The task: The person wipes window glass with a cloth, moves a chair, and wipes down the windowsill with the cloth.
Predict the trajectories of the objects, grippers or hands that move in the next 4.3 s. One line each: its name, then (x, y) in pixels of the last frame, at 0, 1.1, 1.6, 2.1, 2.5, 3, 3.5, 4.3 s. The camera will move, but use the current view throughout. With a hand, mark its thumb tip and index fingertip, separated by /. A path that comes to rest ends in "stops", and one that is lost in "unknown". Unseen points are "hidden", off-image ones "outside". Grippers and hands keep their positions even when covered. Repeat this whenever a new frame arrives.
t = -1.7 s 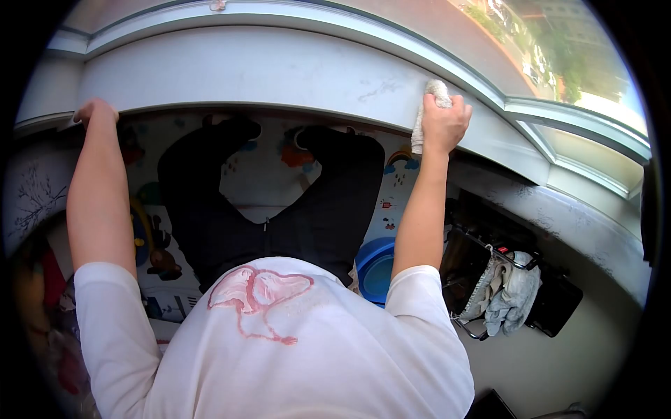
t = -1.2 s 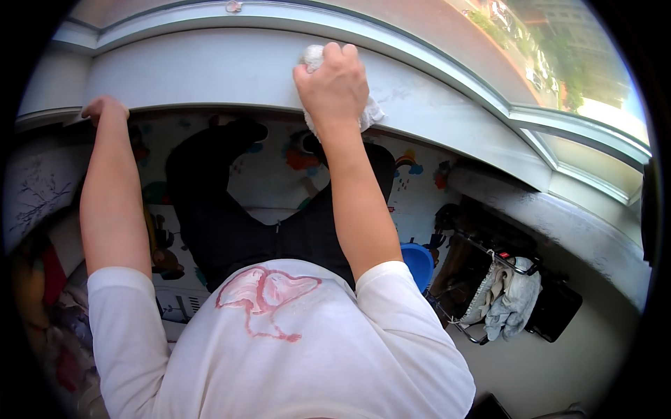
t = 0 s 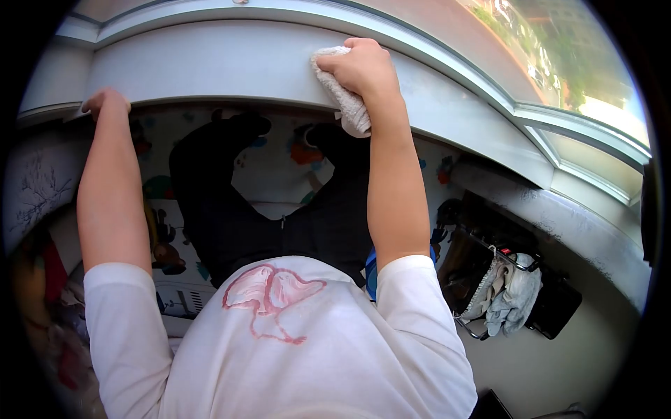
white cloth: (342, 89) (377, 113) (366, 92) (365, 91) (408, 92) (302, 72) (450, 107) (472, 127)
right hand: (328, 67)/(346, 55) (367, 86)/(380, 84) (350, 65)/(369, 59) (362, 74)/(378, 76) (407, 72)/(423, 82) (278, 68)/(298, 65) (456, 87)/(465, 102) (477, 111)/(485, 120)

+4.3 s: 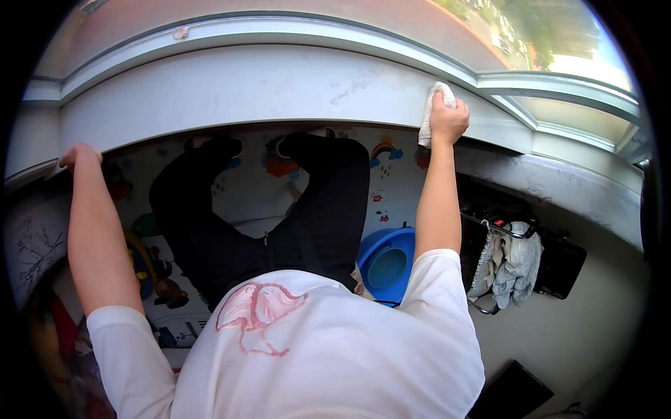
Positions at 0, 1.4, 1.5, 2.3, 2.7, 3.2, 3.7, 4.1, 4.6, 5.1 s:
white cloth: (435, 108) (466, 133) (480, 134) (372, 77) (248, 75) (187, 89) (217, 88) (175, 104) (198, 90) (193, 103)
right hand: (437, 91)/(447, 98) (474, 116)/(481, 127) (487, 116)/(493, 124) (352, 62)/(367, 66) (222, 70)/(239, 65) (155, 94)/(165, 86) (194, 84)/(210, 72) (133, 118)/(143, 104) (153, 89)/(167, 79) (172, 107)/(186, 96)

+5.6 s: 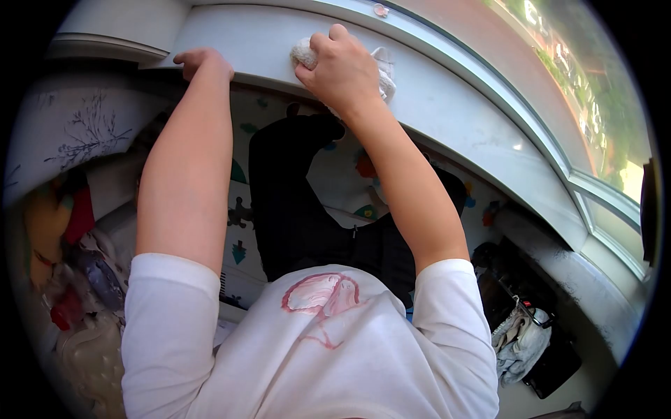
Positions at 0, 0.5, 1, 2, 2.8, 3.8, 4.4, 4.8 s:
white cloth: (330, 65) (376, 102) (309, 74) (395, 89) (394, 89) (400, 88) (440, 106) (375, 74)
right hand: (304, 65)/(317, 53) (370, 104)/(382, 94) (291, 77)/(304, 66) (386, 76)/(403, 72) (384, 70)/(400, 66) (395, 67)/(416, 71) (435, 85)/(453, 87) (344, 55)/(364, 51)

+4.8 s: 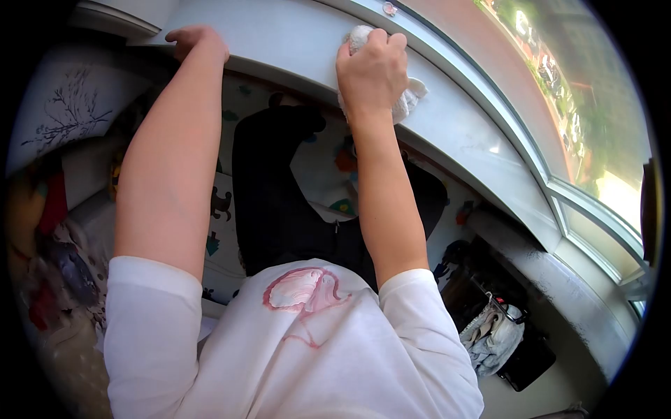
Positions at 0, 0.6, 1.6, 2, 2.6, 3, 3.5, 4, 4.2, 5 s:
white cloth: (377, 71) (427, 103) (396, 89) (367, 83) (331, 43) (342, 64) (289, 41) (304, 53) (260, 32) (231, 25)
left hand: (169, 42)/(196, 38) (173, 43)/(193, 37) (366, 109)/(383, 79) (351, 115)/(372, 87) (308, 65)/(313, 43) (321, 90)/(329, 69) (287, 63)/(280, 54) (294, 73)/(296, 50) (256, 48)/(251, 32) (231, 35)/(223, 25)
right hand: (348, 48)/(370, 47) (428, 86)/(445, 92) (401, 110)/(409, 76) (386, 106)/(377, 89) (328, 54)/(327, 47) (342, 80)/(339, 74) (294, 60)/(293, 55) (315, 58)/(312, 56) (274, 38)/(270, 37) (245, 27)/(239, 27)

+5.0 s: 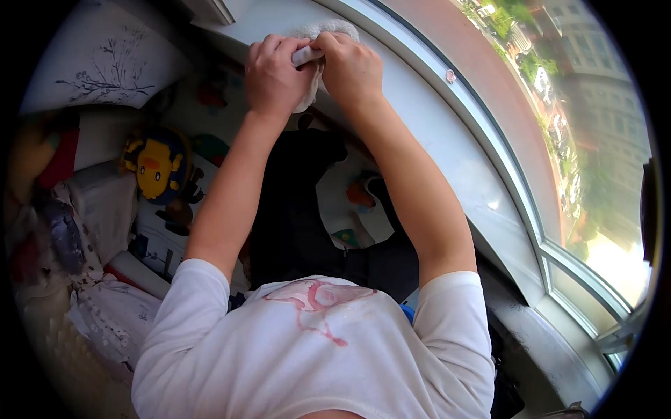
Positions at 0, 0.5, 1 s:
white cloth: (316, 48) (408, 115) (331, 57)
left hand: (311, 57)/(308, 44) (388, 133)/(398, 118) (319, 68)/(318, 52)
right hand: (328, 55)/(324, 53) (417, 131)/(410, 123) (344, 66)/(339, 59)

